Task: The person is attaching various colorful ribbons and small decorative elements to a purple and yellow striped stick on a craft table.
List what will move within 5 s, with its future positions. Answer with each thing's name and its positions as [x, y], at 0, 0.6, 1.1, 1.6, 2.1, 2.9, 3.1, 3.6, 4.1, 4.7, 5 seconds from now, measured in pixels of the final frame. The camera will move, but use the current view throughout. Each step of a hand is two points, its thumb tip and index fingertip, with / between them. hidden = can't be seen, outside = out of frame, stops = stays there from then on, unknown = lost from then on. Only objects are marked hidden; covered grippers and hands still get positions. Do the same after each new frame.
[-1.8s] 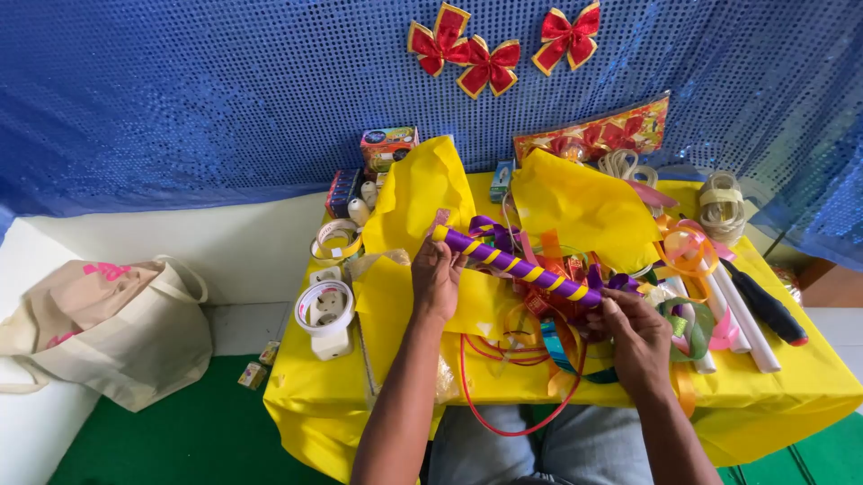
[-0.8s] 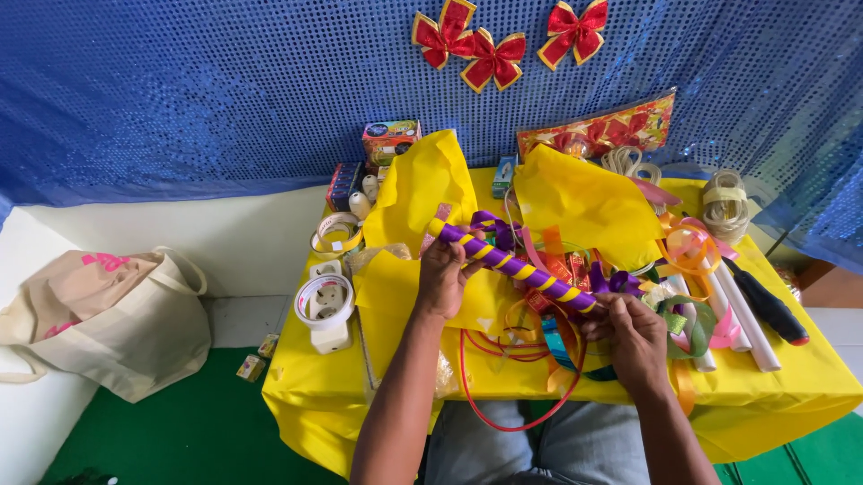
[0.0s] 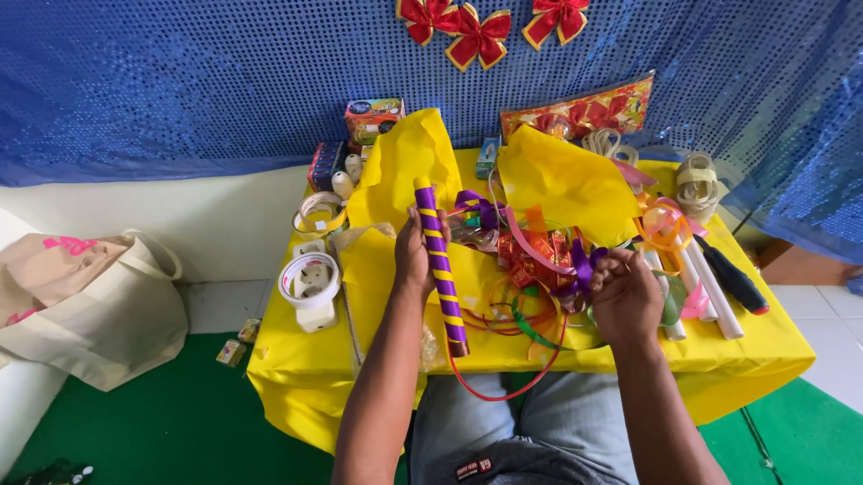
shiny teal-green ribbon: [534, 323] [561, 344] [525, 308] [562, 218] [512, 282] [527, 338] stops
long light pink ribbon: [529, 247] [529, 247] [529, 247] [529, 247] [529, 247] [517, 226] [513, 229] [525, 256] [534, 279] stops
sheer orange ribbon: [535, 221] [535, 221] [535, 221] [549, 311] [541, 309] [529, 307] [516, 295] [498, 278] [536, 306] stops
right hand: [641, 252]/[614, 252] [693, 245]/[672, 242] [512, 339]/[523, 277] [569, 253]/[570, 241] [514, 301]/[508, 293] [525, 274]/[526, 253] [508, 286]/[511, 261] [512, 303]/[498, 287] [554, 246]/[545, 221] [520, 213]/[516, 218] [506, 209]/[502, 209]

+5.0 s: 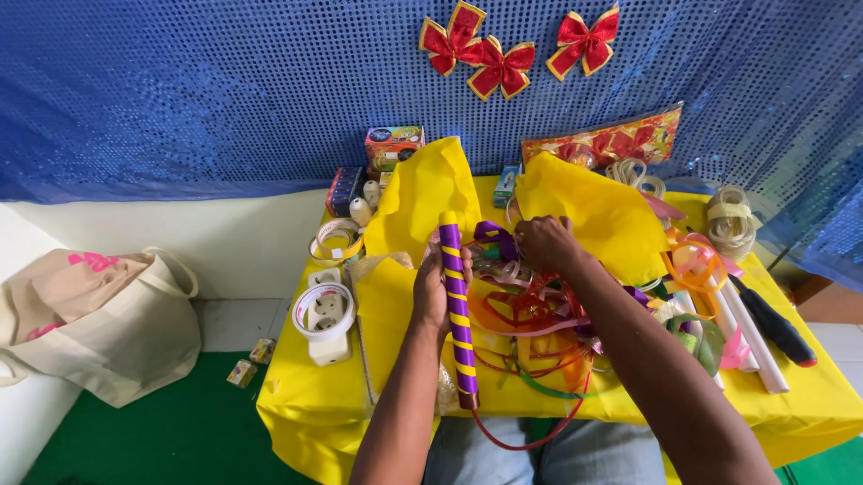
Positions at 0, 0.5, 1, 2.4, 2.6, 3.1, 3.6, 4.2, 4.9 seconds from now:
purple and yellow striped stick: [458, 310] [460, 310] [460, 310] [462, 310] [461, 312] [461, 310] [461, 310] [462, 313] [478, 299]
short magenta ribbon: hidden hidden hidden hidden hidden [531, 214] [543, 226] [582, 237] [576, 202]
narrow dark purple ribbon: [496, 240] [496, 240] [496, 240] [499, 245] [505, 237] [510, 229] [517, 229] [538, 231] [528, 284]
left hand: [436, 247]/[458, 238] [438, 248]/[460, 242] [439, 247]/[462, 241] [441, 248]/[464, 246] [442, 249]/[463, 247] [441, 248]/[463, 244] [441, 247]/[463, 244] [442, 250]/[463, 247] [453, 223]/[475, 221]
right hand: [522, 240]/[518, 240] [528, 226]/[524, 225] [517, 231]/[511, 232] [525, 227]/[525, 233] [528, 211]/[528, 216] [538, 189]/[536, 193] [546, 194]/[545, 205] [596, 202]/[577, 199] [593, 185]/[588, 166]

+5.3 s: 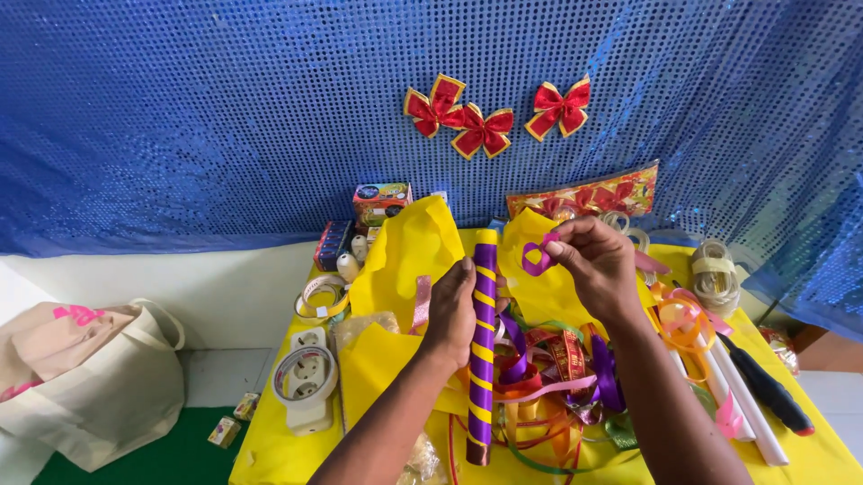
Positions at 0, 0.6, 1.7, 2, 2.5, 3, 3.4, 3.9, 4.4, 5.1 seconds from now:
purple and yellow striped stick: [483, 346] [483, 339] [480, 347] [481, 348] [484, 345] [488, 351] [489, 353] [486, 352] [489, 353] [496, 358]
short magenta ribbon: [539, 255] [523, 248] [525, 261] [504, 289] [500, 284] [520, 285] [528, 287] [513, 280] [529, 274] [514, 286]
left hand: [467, 259]/[491, 266] [466, 264]/[493, 270] [496, 281]/[486, 291] [495, 280]/[486, 293] [500, 291]/[495, 295] [511, 292]/[502, 290] [515, 295]/[504, 295] [510, 291]/[497, 295] [519, 294]/[508, 294] [515, 291]/[515, 294]
right hand: [549, 245]/[550, 236] [528, 268]/[530, 275] [564, 274]/[565, 267] [530, 290]/[527, 277] [510, 300]/[514, 286] [544, 279]/[536, 269] [548, 282]/[551, 244] [521, 283]/[519, 285] [537, 284]/[521, 269] [518, 300]/[522, 270]

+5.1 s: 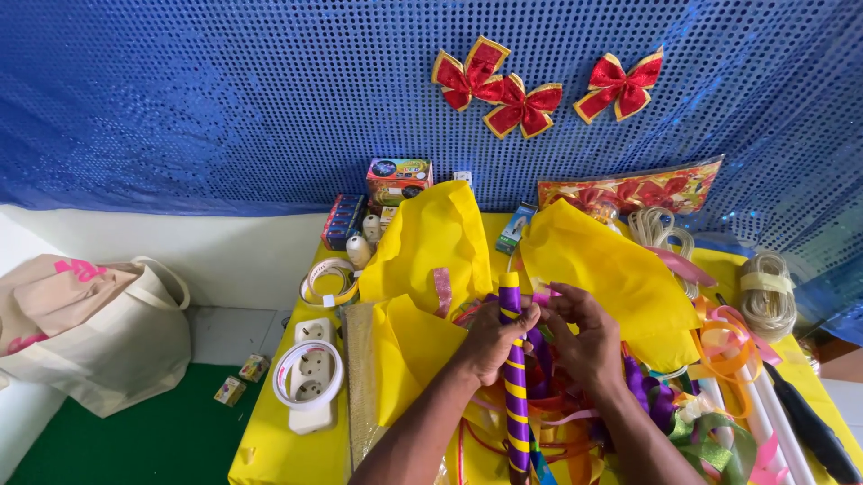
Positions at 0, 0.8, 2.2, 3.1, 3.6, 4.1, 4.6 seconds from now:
purple and yellow striped stick: [515, 377] [515, 346] [448, 288] [494, 267] [543, 270] [550, 276] [550, 277]
short magenta ribbon: [542, 298] [559, 308] [586, 320] [570, 323] [556, 337] [545, 330] [537, 328]
left hand: [544, 306]/[542, 306] [469, 270]/[488, 268] [380, 282]/[382, 266] [455, 273]/[445, 260] [522, 307]/[514, 284] [525, 309]/[526, 288] [525, 309]/[525, 288]
right hand: [545, 314]/[553, 281] [572, 305]/[569, 285] [590, 298]/[588, 277] [574, 306]/[569, 293] [565, 311]/[566, 301] [552, 311]/[549, 298] [541, 311]/[538, 300]

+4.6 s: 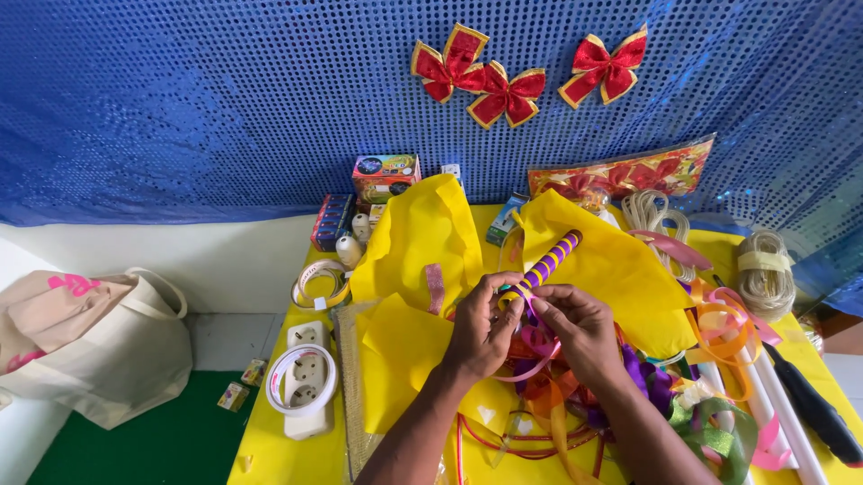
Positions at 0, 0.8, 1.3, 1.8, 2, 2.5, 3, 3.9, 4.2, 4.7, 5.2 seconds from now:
purple and yellow striped stick: [542, 268] [542, 269] [534, 264] [536, 264] [549, 267] [565, 291] [562, 296] [552, 293] [562, 287] [554, 293] [545, 300]
short magenta ribbon: [531, 321] [527, 319] [514, 304] [495, 296] [499, 297] [495, 285] [492, 287] [490, 272] [497, 265] [493, 263] [489, 267]
left hand: [518, 302]/[518, 281] [515, 297]/[523, 287] [522, 297]/[507, 275] [497, 285]/[483, 261] [497, 286]/[486, 264] [494, 286]/[480, 257] [498, 289]/[477, 256] [493, 282]/[471, 270] [499, 281]/[487, 273] [486, 277]/[479, 268] [481, 274]/[477, 270]
right hand: [535, 303]/[531, 292] [531, 311]/[528, 299] [521, 315]/[512, 301] [538, 305]/[537, 286] [566, 286]/[583, 259] [558, 298]/[569, 279] [555, 302]/[562, 277] [551, 303]/[556, 285] [557, 295]/[565, 283] [552, 297]/[557, 292] [540, 317]/[555, 294]

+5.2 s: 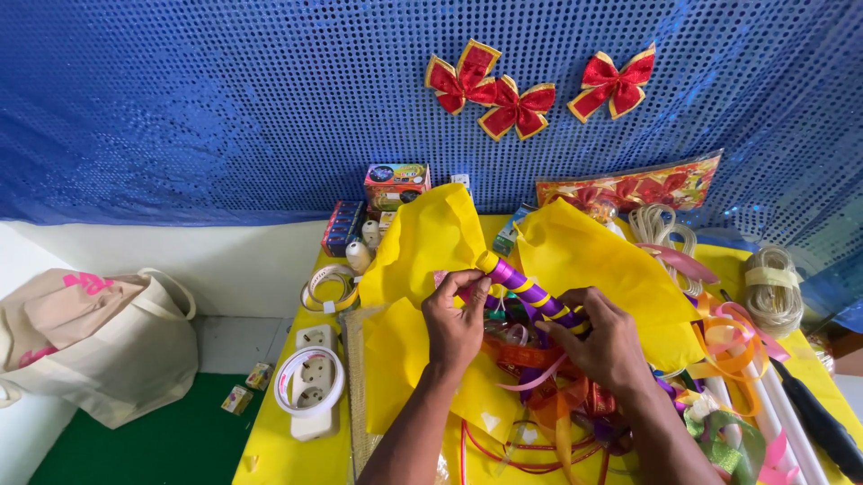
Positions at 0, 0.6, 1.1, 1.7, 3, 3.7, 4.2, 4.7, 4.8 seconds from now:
purple and yellow striped stick: [552, 307] [555, 304] [553, 306] [551, 309] [534, 320] [535, 317] [536, 325] [537, 310] [538, 307]
short magenta ribbon: [498, 273] [500, 274] [494, 259] [497, 266] [499, 297] [497, 291] [499, 297] [501, 291] [500, 285]
left hand: [490, 280]/[486, 276] [492, 282]/[489, 278] [490, 282]/[477, 285] [494, 288]/[478, 268] [496, 311]/[494, 276] [496, 304]/[489, 266] [496, 308]/[494, 272] [483, 291]/[474, 263] [480, 287]/[475, 263]
right hand: [546, 324]/[562, 302] [555, 315]/[560, 297] [551, 319]/[552, 300] [548, 321]/[552, 300] [553, 332]/[541, 325] [555, 326]/[541, 321] [558, 329]/[537, 345] [548, 327]/[553, 308] [549, 327]/[551, 310]

